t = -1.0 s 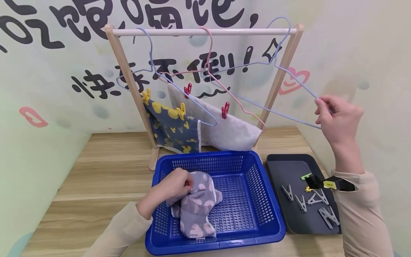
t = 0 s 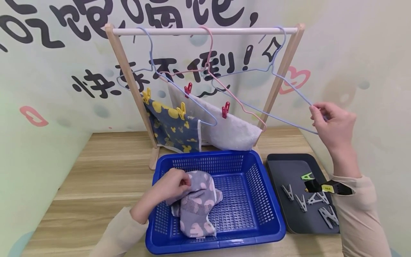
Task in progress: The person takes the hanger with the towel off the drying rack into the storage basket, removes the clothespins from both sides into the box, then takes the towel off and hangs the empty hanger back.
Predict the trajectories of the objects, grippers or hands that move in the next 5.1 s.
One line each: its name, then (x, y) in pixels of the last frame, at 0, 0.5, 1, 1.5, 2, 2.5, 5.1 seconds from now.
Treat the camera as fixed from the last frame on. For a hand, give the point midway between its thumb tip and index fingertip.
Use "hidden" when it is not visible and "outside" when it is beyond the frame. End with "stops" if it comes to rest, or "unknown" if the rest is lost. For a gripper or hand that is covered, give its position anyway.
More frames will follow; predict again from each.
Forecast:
red clothespin: (225, 110) (225, 110) (225, 110) (225, 110) (227, 109) (234, 107) hidden
left hand: (188, 186) (163, 172) (153, 178) (154, 183) (157, 184) stops
right hand: (311, 106) (310, 105) (285, 107) (254, 115) (253, 114) (263, 108) unknown

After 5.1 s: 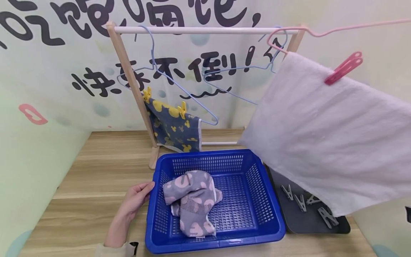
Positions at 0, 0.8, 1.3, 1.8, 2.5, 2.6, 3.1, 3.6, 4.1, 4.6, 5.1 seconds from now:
pink wire hanger: hidden hidden (298, 61) (256, 64) (226, 71) (225, 80) (223, 119) (220, 153) (218, 166) (215, 174) (213, 174)
white towel: hidden hidden (275, 134) (242, 137) (220, 145) (219, 150) (220, 176) (218, 202) (215, 207) stops
red clothespin: hidden hidden (322, 102) (291, 100) (267, 107) (264, 113) (259, 147) (254, 176) (251, 188) (249, 193) (245, 193)
red clothespin: hidden hidden (236, 88) (204, 94) (179, 105) (179, 112) (187, 146) (190, 179) (192, 190) (191, 197) (191, 197)

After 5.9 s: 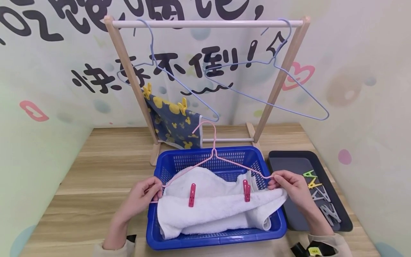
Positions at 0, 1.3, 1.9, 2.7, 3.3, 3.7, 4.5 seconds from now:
red clothespin: (247, 191) (248, 191) (250, 189) (268, 172) (298, 178) (300, 183) (299, 185)
right hand: (272, 177) (245, 188) (249, 184) (274, 167) (297, 172) (297, 177) (293, 167)

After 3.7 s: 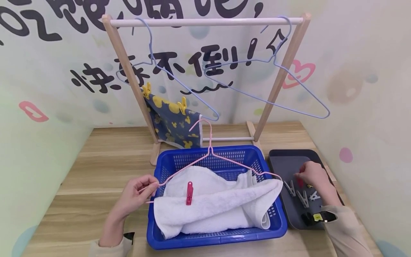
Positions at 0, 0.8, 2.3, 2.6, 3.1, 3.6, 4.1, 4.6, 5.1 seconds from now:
red clothespin: (189, 193) (189, 192) (189, 193) (190, 193) (189, 190) (217, 171) (283, 153) (293, 166) (290, 172)
right hand: (297, 176) (293, 166) (188, 191) (188, 193) (189, 187) (218, 170) (280, 154) (290, 163) (285, 166)

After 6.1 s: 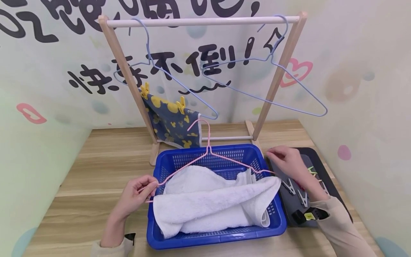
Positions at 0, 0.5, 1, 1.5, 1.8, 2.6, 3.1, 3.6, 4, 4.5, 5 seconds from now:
pink wire hanger: (210, 169) (209, 169) (211, 171) (213, 169) (215, 161) (229, 121) (233, 109) (243, 85) (241, 88) (236, 99) (232, 103)
white towel: (212, 202) (212, 202) (213, 202) (213, 202) (214, 201) (220, 176) (222, 171) (231, 153) (232, 156) (232, 163) (230, 163)
left hand: (156, 186) (155, 187) (154, 188) (153, 187) (149, 179) (141, 138) (141, 125) (147, 117) (200, 123) (206, 129) (206, 130)
right hand: (265, 155) (241, 169) (244, 172) (250, 166) (255, 159) (282, 124) (287, 114) (300, 94) (296, 97) (290, 106) (281, 112)

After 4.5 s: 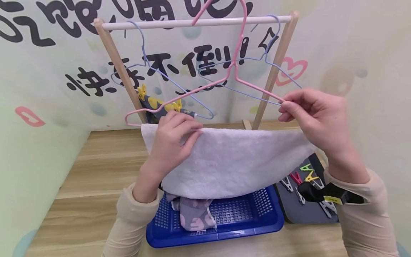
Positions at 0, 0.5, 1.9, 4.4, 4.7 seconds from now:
pink wire hanger: (230, 99) (226, 102) (271, 119) (298, 133) (289, 114)
white towel: (226, 161) (224, 161) (185, 160) (167, 174) (193, 182)
left hand: (201, 128) (200, 129) (109, 98) (154, 100) (195, 123)
right hand: (282, 104) (274, 111) (310, 125) (331, 138) (324, 120)

